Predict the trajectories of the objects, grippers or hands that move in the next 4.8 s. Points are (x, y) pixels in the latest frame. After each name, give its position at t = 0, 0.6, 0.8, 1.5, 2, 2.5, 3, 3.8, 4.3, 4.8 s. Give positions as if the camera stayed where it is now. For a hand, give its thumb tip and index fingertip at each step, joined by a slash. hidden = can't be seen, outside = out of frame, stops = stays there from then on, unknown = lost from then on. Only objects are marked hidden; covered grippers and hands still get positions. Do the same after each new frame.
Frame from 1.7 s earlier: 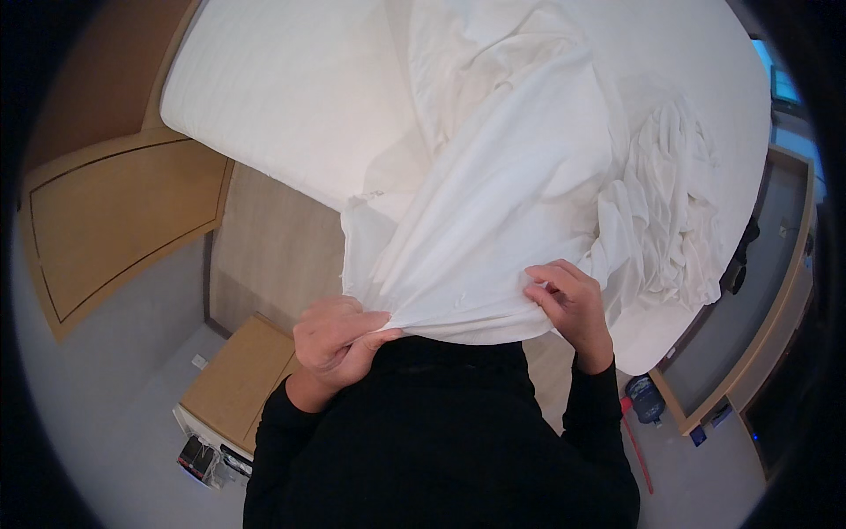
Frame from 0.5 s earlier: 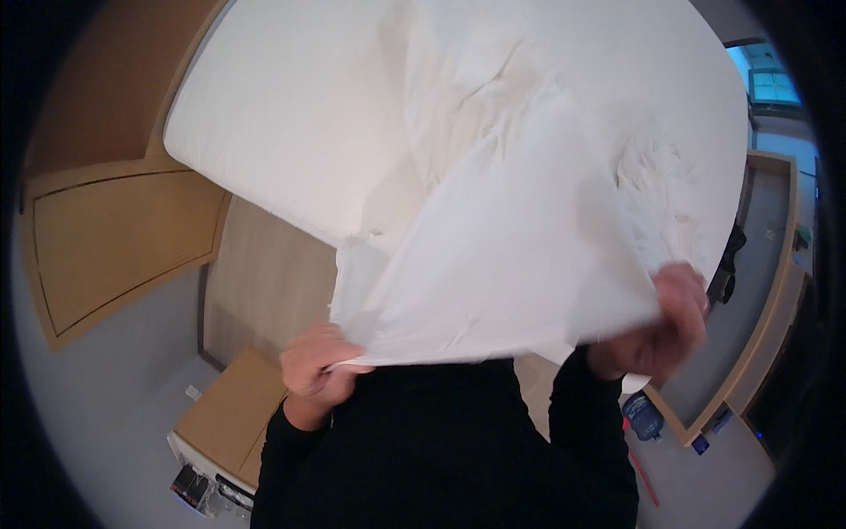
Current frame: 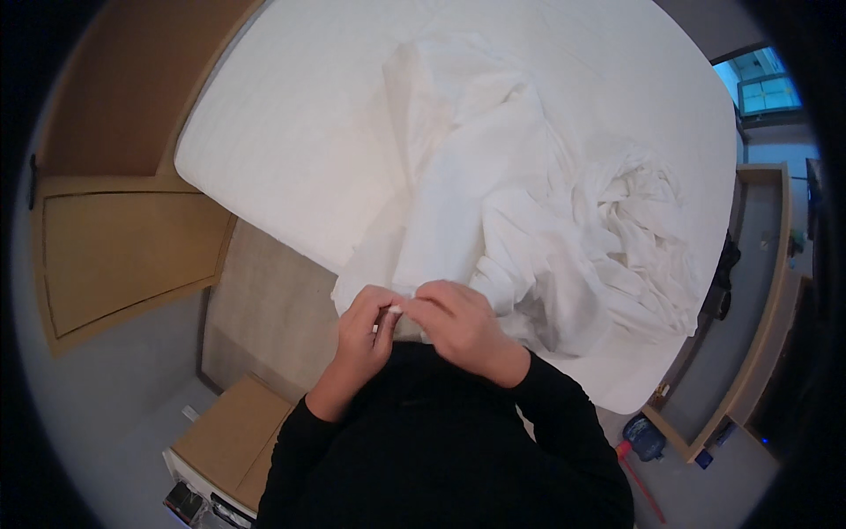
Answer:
large white bed sheet: (516, 205) (519, 219) (538, 229) (555, 276) (532, 275) (531, 274) (526, 277) (526, 276) (536, 251) (543, 236)
left hand: (399, 311)/(398, 301) (393, 314)/(388, 310) (356, 309)/(356, 303) (397, 385)/(402, 383) (347, 377)/(345, 369) (371, 406)/(373, 398) (370, 410)/(370, 402) (367, 381)/(358, 377) (455, 329)/(456, 306) (489, 357)/(478, 352)
right hand: (417, 317)/(411, 301) (530, 255)/(546, 233) (667, 324)/(680, 319) (514, 325)/(516, 319) (548, 382)/(552, 385) (508, 344)/(507, 326) (512, 355)/(515, 348) (610, 335)/(615, 330) (523, 342)/(535, 338) (537, 298)/(537, 283)

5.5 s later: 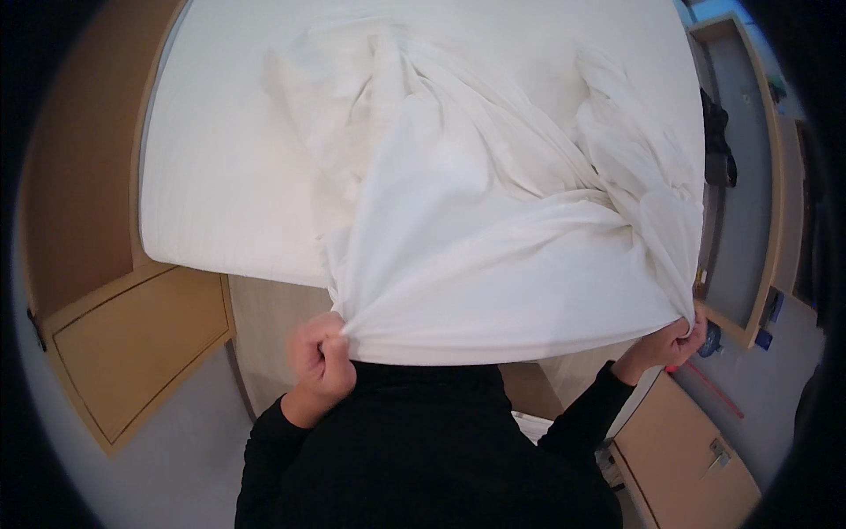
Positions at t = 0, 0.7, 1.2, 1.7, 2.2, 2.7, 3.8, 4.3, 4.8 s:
large white bed sheet: (489, 205) (478, 184) (470, 188) (469, 185) (482, 193) (476, 152) (534, 174) (505, 189) (482, 189)
left hand: (340, 327)/(343, 323) (383, 375)/(368, 364) (382, 376)/(367, 365) (369, 372)/(355, 363) (298, 351)/(300, 349) (438, 292)/(438, 273) (300, 248)/(304, 235) (358, 296)/(352, 285) (357, 324)/(355, 319)
right hand: (681, 317)/(693, 307) (533, 244)/(527, 238) (536, 256)/(530, 247) (570, 221)/(568, 213) (760, 256)/(780, 219) (467, 280)/(456, 271) (721, 305)/(718, 298) (563, 252)/(578, 231) (529, 268)/(537, 264)

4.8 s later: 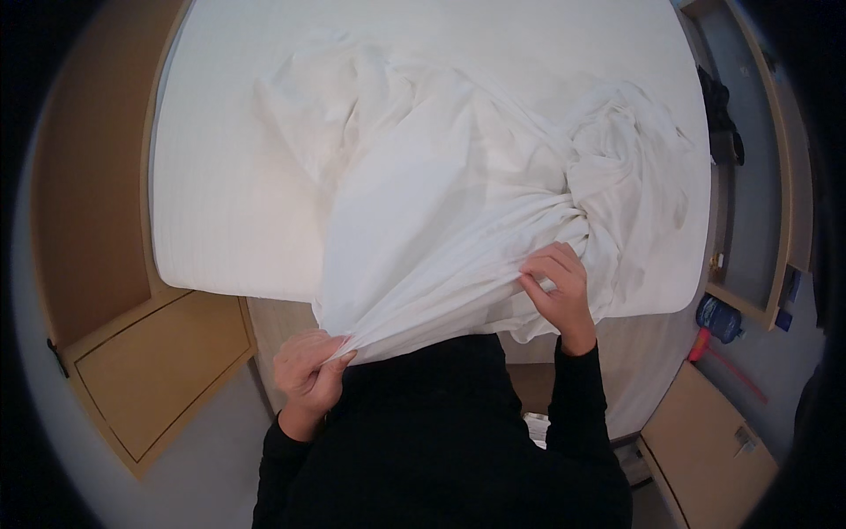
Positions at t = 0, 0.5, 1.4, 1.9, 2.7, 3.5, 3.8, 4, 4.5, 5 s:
large white bed sheet: (463, 198) (466, 197) (458, 199) (450, 180) (509, 182) (558, 171) (531, 172) (523, 175) (500, 190) (486, 194)
left hand: (346, 344)/(342, 340) (360, 352)/(359, 344) (339, 345)/(334, 338) (315, 292)/(296, 272) (473, 300)/(468, 287) (313, 215)/(312, 210) (337, 243)/(339, 237) (358, 289)/(362, 290) (320, 291)/(334, 293) (356, 351)/(352, 345)
right hand: (524, 274)/(530, 270) (515, 276)/(515, 262) (613, 248)/(615, 241) (530, 270)/(534, 262) (498, 280)/(501, 267) (730, 264)/(735, 262) (670, 262)/(693, 260) (578, 229)/(592, 200) (590, 307)/(588, 298) (530, 254)/(528, 243)

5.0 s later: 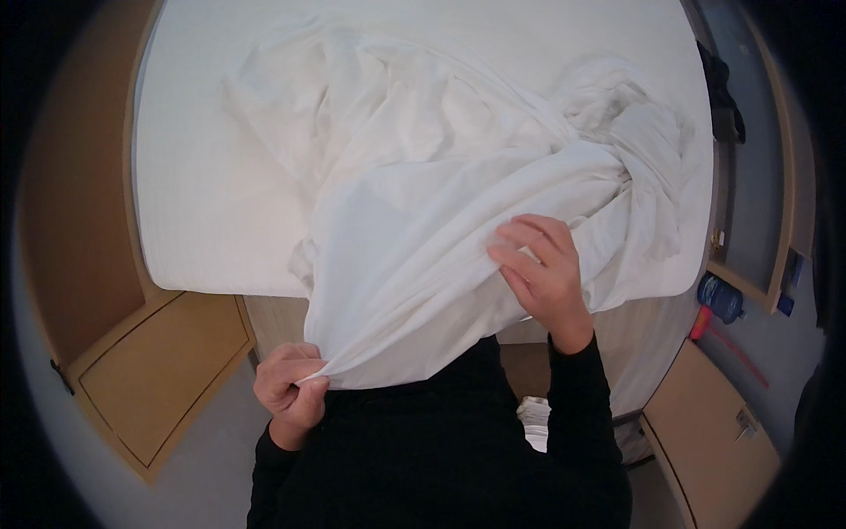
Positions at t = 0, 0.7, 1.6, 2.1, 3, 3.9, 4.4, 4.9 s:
large white bed sheet: (456, 192) (451, 196) (449, 211) (464, 177) (473, 178) (463, 177) (468, 174) (441, 210)
left hand: (322, 373)/(318, 365) (324, 378)/(326, 369) (304, 350)/(302, 347) (440, 321)/(440, 297) (431, 355)/(429, 344) (351, 313)/(334, 299) (356, 351)/(360, 343) (343, 367)/(321, 344)
right hand: (510, 255)/(507, 245) (503, 267)/(502, 254) (626, 358)/(642, 339) (470, 316)/(468, 309) (552, 270)/(550, 261) (413, 331)/(401, 322) (490, 305)/(492, 296) (471, 404)/(455, 413)

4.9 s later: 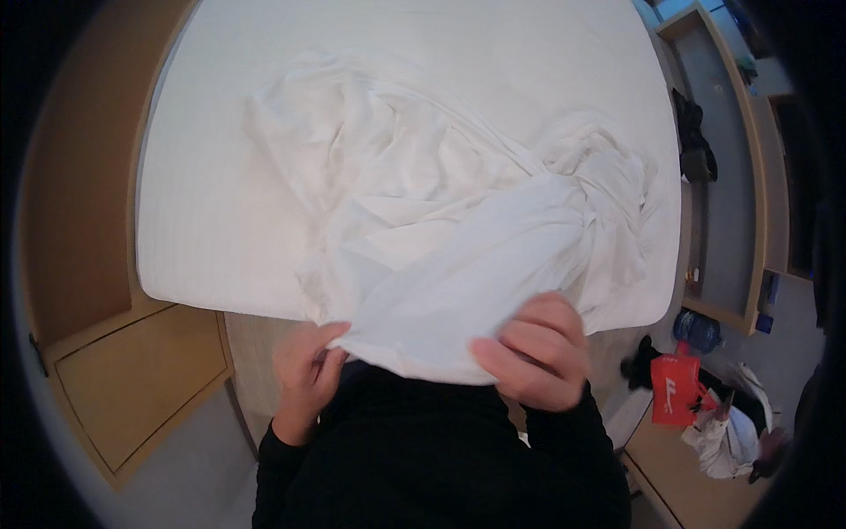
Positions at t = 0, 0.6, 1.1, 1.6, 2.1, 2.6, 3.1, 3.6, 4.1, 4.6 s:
large white bed sheet: (456, 212) (445, 209) (439, 213) (443, 207) (436, 206) (427, 208) (410, 211) (387, 217) (393, 211) (420, 216)
left hand: (357, 351)/(343, 325) (386, 326)/(387, 315) (408, 341)/(415, 322) (416, 346)/(423, 337) (417, 353)/(418, 342) (426, 360)/(422, 349) (422, 354)/(413, 346) (365, 350)/(361, 344) (372, 327)/(363, 317) (381, 336)/(388, 326)
right hand: (480, 355)/(473, 347) (481, 301)/(473, 291) (517, 330)/(521, 339) (461, 326)/(468, 316) (473, 314)/(477, 301) (461, 334)/(460, 323) (485, 300)/(483, 296) (452, 351)/(451, 349) (413, 330)/(402, 311) (486, 366)/(486, 360)

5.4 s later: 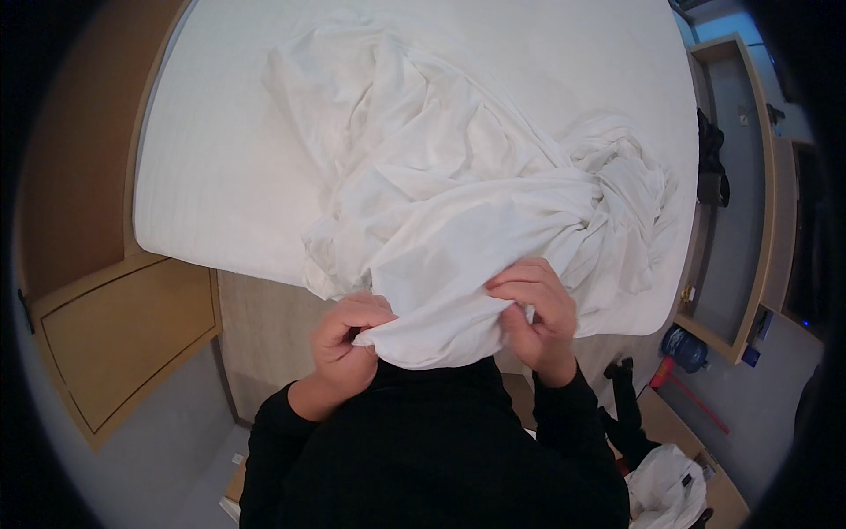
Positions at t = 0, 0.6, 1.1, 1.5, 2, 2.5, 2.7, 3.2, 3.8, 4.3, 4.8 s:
large white bed sheet: (463, 192) (459, 195) (459, 189) (464, 192) (467, 196) (466, 201) (468, 202) (467, 199) (476, 178) (471, 169) (459, 208)
left hand: (389, 328)/(391, 323) (405, 334)/(419, 320) (411, 344)/(404, 337) (443, 352)/(448, 337) (385, 289)/(405, 307) (389, 311)/(409, 314) (436, 345)/(423, 300) (447, 359)/(442, 346) (437, 320)/(443, 303) (419, 304)/(436, 299) (455, 345)/(464, 330)
right hand: (503, 302)/(498, 288) (548, 307)/(543, 290) (492, 318)/(494, 301) (515, 333)/(524, 338) (477, 367)/(488, 357) (527, 312)/(536, 305) (539, 321)/(545, 313) (532, 308)/(549, 293) (490, 328)/(489, 327) (475, 312)/(491, 306) (527, 330)/(525, 314)

